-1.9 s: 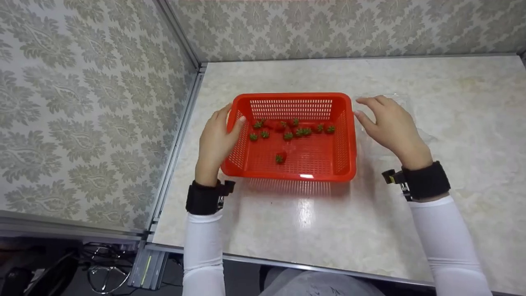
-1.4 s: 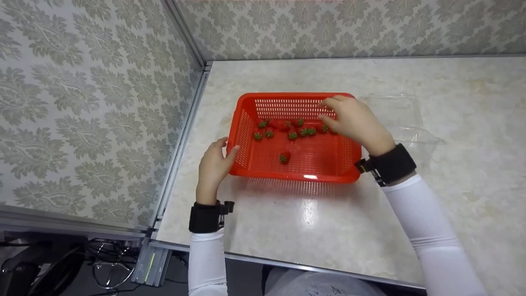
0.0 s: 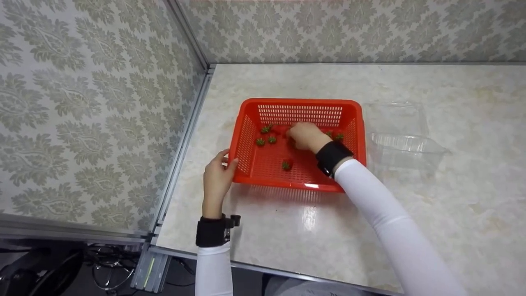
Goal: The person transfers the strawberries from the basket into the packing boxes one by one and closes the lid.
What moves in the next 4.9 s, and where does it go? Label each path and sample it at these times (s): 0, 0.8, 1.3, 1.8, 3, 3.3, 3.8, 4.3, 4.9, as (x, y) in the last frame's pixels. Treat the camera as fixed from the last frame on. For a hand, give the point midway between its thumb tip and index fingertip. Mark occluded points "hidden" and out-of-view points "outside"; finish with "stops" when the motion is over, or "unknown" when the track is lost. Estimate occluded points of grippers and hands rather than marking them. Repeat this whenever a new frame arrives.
red strawberry: (293, 141) (297, 126) (369, 110) (419, 130) (421, 145) (415, 157) (412, 171) stops
clear plastic clamshell box: (403, 137) (403, 137) (403, 137) (403, 137) (409, 140) (407, 144) (408, 151) stops
left hand: (230, 152) (229, 153) (230, 155) (229, 152) (346, 182) (346, 184) (346, 185) (345, 187) (342, 185)
right hand: (289, 139) (290, 129) (356, 112) (404, 130) (406, 145) (401, 156) (399, 170) (400, 171) (397, 165)

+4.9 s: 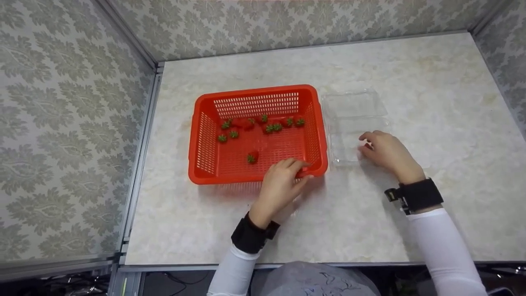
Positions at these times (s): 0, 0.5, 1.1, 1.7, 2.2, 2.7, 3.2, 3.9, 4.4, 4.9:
red strawberry: (252, 157) (252, 157) (252, 157) (252, 157) (252, 157) (249, 158) (249, 156) (255, 139) (285, 119) (334, 111)
left hand: (306, 171) (256, 152) (188, 153) (189, 159) stops
right hand: (356, 143) (342, 122) (285, 119) (252, 143) (246, 150) (248, 155) (248, 155) (250, 141) (281, 120) (328, 115)

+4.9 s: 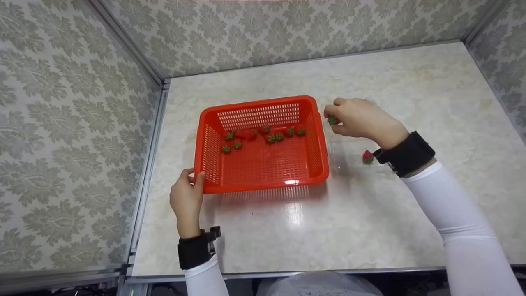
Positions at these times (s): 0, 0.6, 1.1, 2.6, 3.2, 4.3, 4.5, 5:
red strawberry: (333, 119) (342, 142) (343, 147) stops
red strawberry: (270, 138) (270, 138) (270, 138) (270, 138) (270, 138) (262, 139) (262, 138) (259, 135)
right hand: (327, 123) (337, 146) (340, 149) (292, 105) (258, 134) (261, 141) stops

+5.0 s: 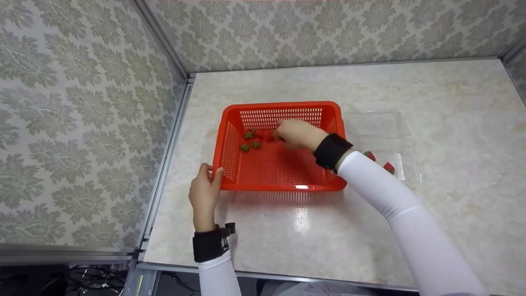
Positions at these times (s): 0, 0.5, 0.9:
red strawberry: (280, 136) (307, 122) (340, 114)
right hand: (280, 140) (302, 125) (331, 119)

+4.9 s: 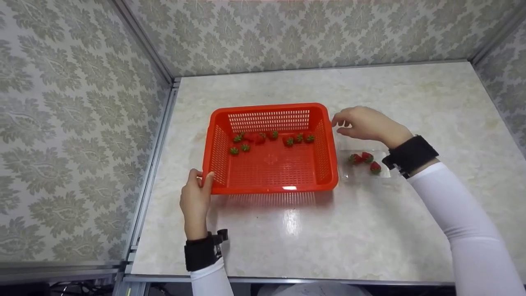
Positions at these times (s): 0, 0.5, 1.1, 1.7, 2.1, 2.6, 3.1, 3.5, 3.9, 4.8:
red strawberry: (289, 141) (289, 141) (289, 141) (285, 140) (283, 140) (281, 136) (300, 128) (335, 119) (366, 126) (381, 154)
right hand: (331, 129) (292, 129) (278, 137) (280, 141) (280, 142) (276, 139) (291, 133) (327, 123) (358, 131) (372, 156)

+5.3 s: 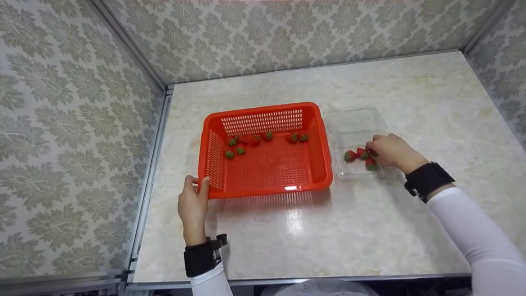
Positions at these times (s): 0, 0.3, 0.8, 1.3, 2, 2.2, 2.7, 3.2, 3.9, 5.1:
right hand: (367, 153) (367, 155) (367, 156) (366, 152) (352, 133) (339, 126) (297, 124) (276, 131) (284, 138) (281, 136)

